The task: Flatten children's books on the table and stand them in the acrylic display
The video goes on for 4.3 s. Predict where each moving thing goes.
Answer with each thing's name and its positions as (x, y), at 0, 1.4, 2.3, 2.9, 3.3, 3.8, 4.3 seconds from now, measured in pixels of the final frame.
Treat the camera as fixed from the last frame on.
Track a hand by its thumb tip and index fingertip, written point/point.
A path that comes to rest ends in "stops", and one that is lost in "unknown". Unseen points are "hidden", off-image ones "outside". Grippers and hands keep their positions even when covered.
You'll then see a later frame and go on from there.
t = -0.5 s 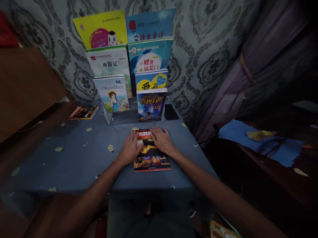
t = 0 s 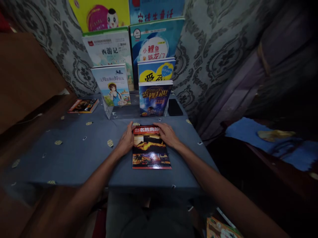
left hand: (134, 134)/(133, 121) (151, 135)/(153, 129) (160, 166)/(170, 162) (137, 135)/(142, 131) (130, 131)/(137, 126) (130, 131)/(137, 126) (136, 135)/(138, 128)
right hand: (159, 129)/(152, 124) (160, 123)/(155, 119) (159, 123)/(155, 117) (156, 129)/(151, 124) (140, 141)/(131, 135) (139, 168)/(128, 167) (144, 157)/(139, 146)

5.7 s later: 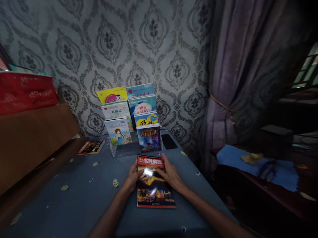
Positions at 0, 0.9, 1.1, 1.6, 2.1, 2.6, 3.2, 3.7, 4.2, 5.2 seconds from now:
left hand: (146, 170)/(143, 163) (137, 191)/(149, 186) (136, 191)/(148, 185) (140, 183)/(146, 179) (140, 183)/(145, 178) (154, 170)/(157, 165) (163, 188)/(171, 185) (169, 209)/(179, 208) (140, 167)/(145, 165) (138, 167)/(145, 166)
right hand: (157, 168)/(159, 154) (172, 186)/(162, 183) (174, 187)/(161, 185) (141, 173)/(132, 168) (158, 165)/(151, 160) (159, 159)/(154, 155) (159, 159)/(153, 155) (158, 160)/(153, 156) (158, 164)/(153, 158) (135, 210)/(129, 196)

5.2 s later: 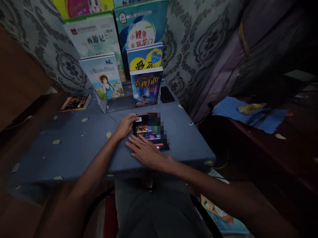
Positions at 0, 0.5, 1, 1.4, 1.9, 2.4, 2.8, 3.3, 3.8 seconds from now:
red and black book with Great Wall cover: (150, 132) (149, 132) (150, 141) (153, 154) (149, 116) (147, 111) stops
left hand: (133, 121)/(140, 119) (133, 122)/(140, 119) (134, 129)/(141, 126) (131, 138)/(142, 134) (141, 127)/(140, 118) (140, 118)/(137, 110) (133, 111)/(137, 109) stops
right hand: (131, 154)/(125, 145) (153, 155)/(152, 136) (167, 162)/(158, 150) (173, 171)/(162, 163) (161, 117)/(158, 114) (156, 111)/(154, 108) (156, 113)/(154, 110) (155, 114)/(154, 113) (159, 85)/(152, 89)

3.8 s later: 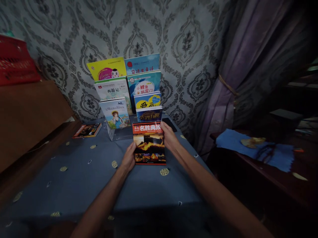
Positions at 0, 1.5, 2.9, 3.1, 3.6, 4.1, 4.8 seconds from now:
red and black book with Great Wall cover: (150, 144) (149, 156) stops
left hand: (137, 143)/(141, 140) (138, 151)/(139, 147) (150, 144)/(152, 143) (156, 145)/(159, 143) (158, 147)/(162, 144) (158, 145)/(162, 143) (161, 146)/(162, 141)
right hand: (159, 121)/(154, 123) (158, 141)/(157, 139) (165, 143)/(159, 141) (166, 143)/(159, 141) (167, 147)/(158, 142) (167, 147)/(158, 142) (168, 150)/(159, 145)

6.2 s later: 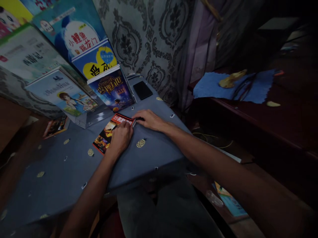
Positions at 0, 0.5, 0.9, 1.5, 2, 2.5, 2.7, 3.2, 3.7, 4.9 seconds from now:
left hand: (131, 126)/(129, 128) (131, 127)/(130, 128) (131, 127)/(130, 128) (133, 124)/(129, 128) (132, 124)/(129, 127) (134, 128)/(133, 122) (134, 128)/(134, 121) (133, 131)/(134, 123) (110, 141)/(113, 134) (123, 155)/(126, 148)
right hand: (137, 121)/(130, 119) (135, 121)/(132, 123) (136, 120)/(132, 123) (138, 116)/(129, 114) (138, 117)/(130, 116) (143, 125)/(133, 124) (145, 127)/(133, 127) (144, 126)/(133, 126) (145, 126)/(132, 123) (127, 135)/(120, 136)

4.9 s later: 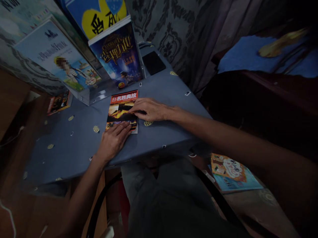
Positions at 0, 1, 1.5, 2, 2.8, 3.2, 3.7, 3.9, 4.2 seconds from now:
left hand: (130, 132)/(133, 127) (132, 140)/(136, 133) (131, 141)/(136, 132) (131, 142)/(136, 133) (131, 137)/(135, 132) (116, 112)/(112, 106) (116, 113)/(114, 107) (112, 111)/(110, 103) (107, 107)/(111, 108)
right hand: (134, 113)/(127, 114) (141, 138)/(134, 136) (141, 137)/(132, 135) (140, 128)/(130, 128) (134, 100)/(134, 95) (134, 102)/(134, 95) (131, 105)/(134, 96) stops

